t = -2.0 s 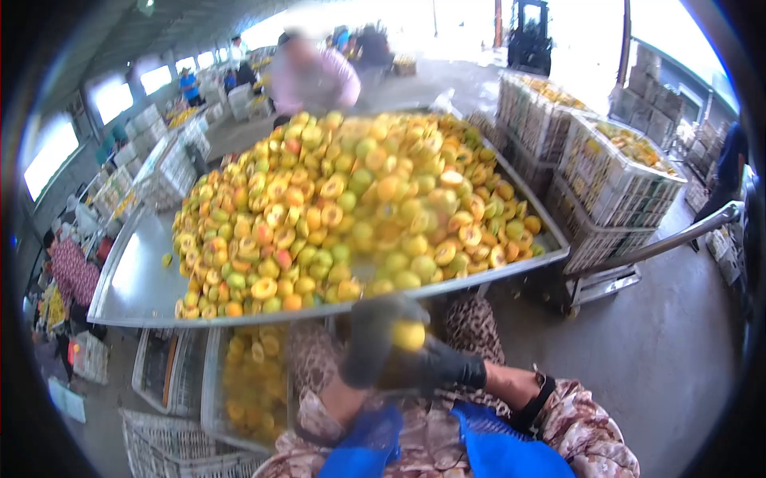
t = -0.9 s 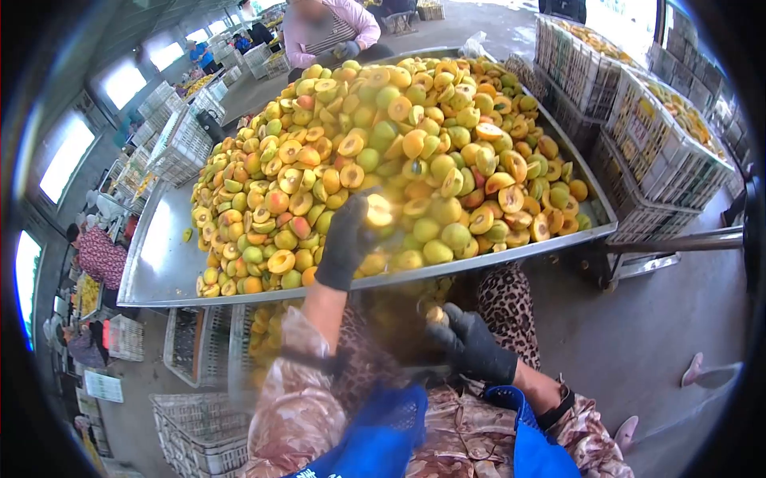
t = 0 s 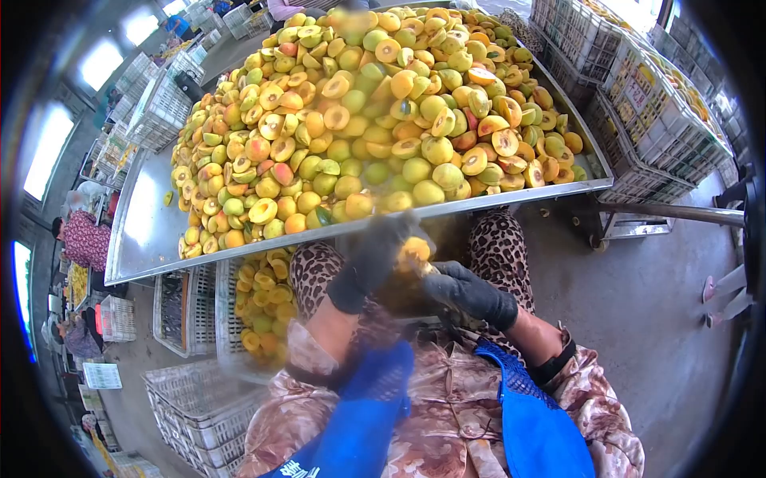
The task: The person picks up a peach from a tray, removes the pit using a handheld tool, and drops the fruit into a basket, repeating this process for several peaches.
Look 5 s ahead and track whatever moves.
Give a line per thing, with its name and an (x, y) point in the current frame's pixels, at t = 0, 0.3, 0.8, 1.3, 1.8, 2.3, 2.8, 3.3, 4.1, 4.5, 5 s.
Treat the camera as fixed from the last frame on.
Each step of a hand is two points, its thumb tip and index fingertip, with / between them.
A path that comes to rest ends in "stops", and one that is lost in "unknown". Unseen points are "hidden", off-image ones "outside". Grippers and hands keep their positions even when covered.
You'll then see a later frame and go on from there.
wooden-handled pitting tool: (424, 268) (419, 265) (390, 311) (434, 287) (405, 227) (425, 245) (420, 257) (386, 303) (474, 232) (425, 229) (420, 261)
yellow-orange peach half: (413, 252) (410, 248) (312, 256) hidden hidden hidden hidden hidden hidden hidden hidden
orange peach half: hidden hidden hidden hidden (375, 184) (418, 224) (424, 232) (348, 257) hidden hidden hidden
yellow-green peach half: hidden hidden hidden hidden hidden hidden hidden hidden (401, 156) (394, 235) (406, 243)
left hand: (408, 208)/(425, 234) (376, 210)/(417, 232) (287, 223)/(309, 240) (339, 120)/(338, 102) (359, 168)/(374, 161) (396, 198)/(426, 207) (399, 211)/(420, 217) (302, 229)/(342, 241) (414, 173)/(411, 152) (381, 241)/(397, 222) (386, 230)/(409, 220)
right hand: (421, 278)/(411, 288) (413, 284)/(401, 268) (390, 321)/(380, 313) (431, 299)/(443, 286) (399, 246)/(398, 228) (412, 262)/(409, 252) (411, 272)/(396, 274) (401, 317)/(386, 315) (460, 248)/(454, 245) (409, 245)/(409, 241) (408, 282)/(408, 263)

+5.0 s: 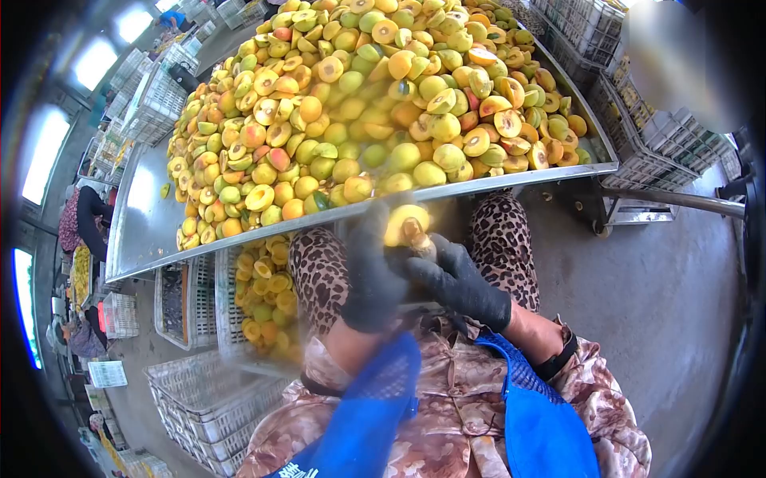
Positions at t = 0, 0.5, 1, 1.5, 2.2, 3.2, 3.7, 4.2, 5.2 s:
wooden-handled pitting tool: (421, 245) (434, 266) (352, 337) (424, 251) (413, 231) (426, 283) (416, 282) (462, 252) (422, 251)
yellow-green peach half: (406, 226) (435, 247) (330, 292) hidden hidden hidden hidden hidden hidden
yellow peach half: hidden hidden hidden hidden (395, 210) (429, 275) hidden hidden hidden
yellow-orange peach half: hidden hidden hidden hidden hidden hidden hidden (418, 147) (415, 234)
left hand: (385, 213)/(409, 201) (418, 216)/(444, 233) (278, 243)/(312, 277) (406, 165)/(413, 145) (364, 191)/(396, 184) (420, 241)/(432, 252) (287, 214)/(284, 203) (424, 156)/(429, 137) (398, 210)/(419, 224)
right hand: (409, 267)/(408, 247) (428, 284)/(409, 273) (368, 345)/(361, 321) (422, 268)/(435, 258) (394, 245)/(404, 236) (410, 306)/(395, 291) (414, 298)/(411, 292) (451, 274)/(455, 266) (414, 266)/(402, 268)

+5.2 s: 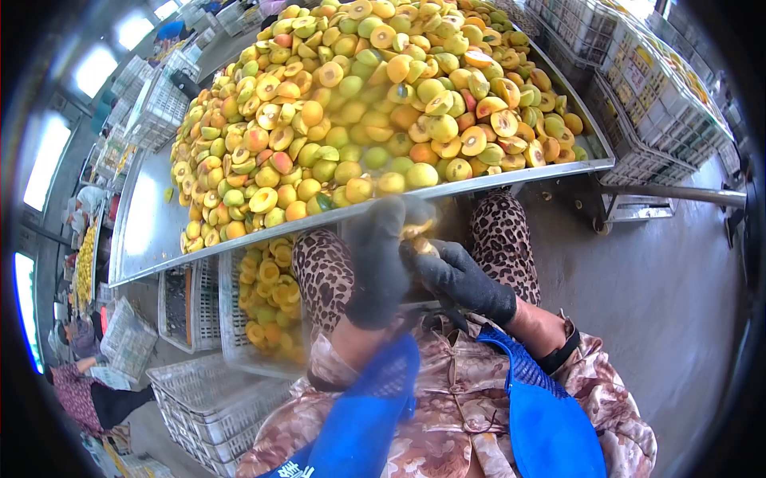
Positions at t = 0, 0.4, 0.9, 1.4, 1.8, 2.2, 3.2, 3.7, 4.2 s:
wooden-handled pitting tool: (423, 246) (409, 281) (425, 276) (426, 232) (418, 250) (419, 243) (408, 307) (410, 291) (495, 244)
yellow-orange peach half: (415, 227) (408, 264) hidden hidden hidden hidden hidden hidden hidden
yellow-green peach half: (421, 176) (421, 176) (428, 175) (396, 200) (403, 231) (402, 229) (413, 301) hidden hidden
left hand: (398, 204)/(419, 218) (377, 217)/(406, 257) (426, 179)/(422, 163) (369, 197)/(388, 170) (384, 206)/(403, 212) (368, 200)/(405, 212) (378, 258)/(415, 273) (360, 181)/(356, 162) (465, 142)/(464, 130)
right hand: (415, 259)/(404, 264) (414, 304)/(399, 306) (427, 296)/(433, 289) (415, 248)/(411, 240) (403, 264)/(404, 254) (403, 258)/(405, 242) (400, 334)/(383, 322) (418, 309)/(422, 300) (480, 261)/(477, 256)

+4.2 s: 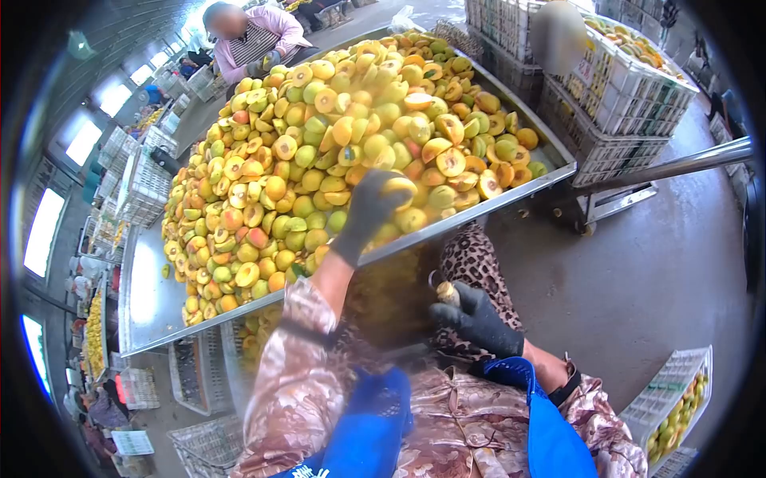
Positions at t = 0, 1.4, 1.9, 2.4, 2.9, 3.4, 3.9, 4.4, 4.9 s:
wooden-handled pitting tool: (445, 292) (414, 298) (404, 309) (397, 316) (430, 233) (405, 279) (396, 301) (387, 318) (380, 332)
yellow peach half: (399, 191) (402, 285) (356, 351) hidden hidden hidden hidden hidden hidden
yellow peach half: hidden hidden hidden hidden (401, 242) (382, 269) (383, 289) (368, 369) hidden
left hand: (406, 198)/(405, 184) (404, 298)/(395, 266) (311, 314)/(343, 328) (356, 186)/(337, 171) (405, 259)/(400, 222) (352, 258)/(384, 242) (355, 270)/(390, 272) (351, 334)/(380, 348) (293, 262)/(285, 250)
right hand: (431, 311)/(432, 304) (399, 324)/(394, 290) (364, 367)/(360, 346) (399, 333)/(409, 323) (420, 249)/(411, 259) (394, 298)/(392, 287) (387, 320)/(380, 307) (374, 365)/(362, 351) (394, 342)/(399, 333)

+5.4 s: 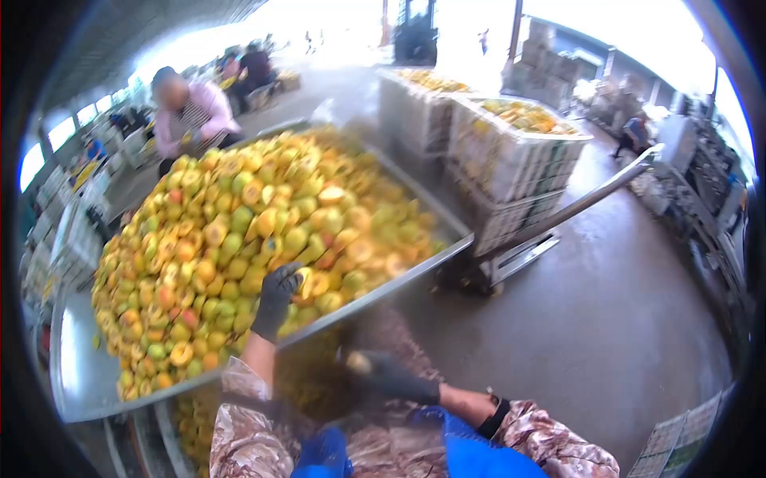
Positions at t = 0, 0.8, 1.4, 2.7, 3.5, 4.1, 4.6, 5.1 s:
wooden-handled pitting tool: (357, 361) (319, 371) (332, 376) (315, 397) (332, 334) (336, 352) (316, 416) (342, 387)
yellow-orange peach half: (302, 282) (298, 361) (313, 357) hidden hidden hidden hidden hidden
yellow-orange peach half: hidden (291, 277) (291, 277) (291, 277) (317, 314) (327, 333) (228, 384) hidden
left hand: (303, 281)/(305, 271) (276, 333)/(304, 340) (288, 336)/(316, 343) (249, 300)/(242, 292) (316, 308)/(316, 301) (307, 318)/(329, 322) (203, 363)/(230, 368) (312, 299)/(307, 276)
right hand: (349, 370)/(346, 365) (314, 385)/(314, 380) (324, 400)/(324, 399) (322, 405)/(330, 405) (319, 344)/(318, 347) (319, 359)/(316, 360) (325, 431)/(324, 428) (348, 395)/(351, 389)

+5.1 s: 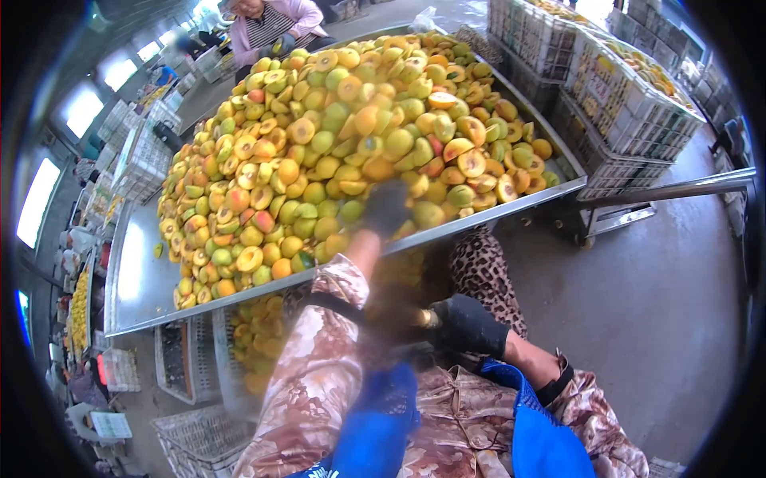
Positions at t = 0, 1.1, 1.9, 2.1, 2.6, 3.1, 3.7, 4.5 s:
wooden-handled pitting tool: (425, 318) (416, 293) (390, 308) (418, 293) (431, 244) (536, 240) (523, 251) (413, 287)
left hand: (408, 211)/(406, 184) (386, 255)/(415, 257) (336, 259)/(338, 237) (344, 245)/(349, 229) (355, 264)/(363, 256) (437, 293)/(435, 289) (451, 289)/(450, 279) (361, 262)/(385, 251)
right hand: (430, 328)/(435, 322) (396, 305)/(398, 308) (395, 322)/(403, 313) (412, 312)/(413, 310) (410, 258)/(412, 260) (512, 252)/(504, 249) (494, 259)/(494, 253) (406, 309)/(400, 302)

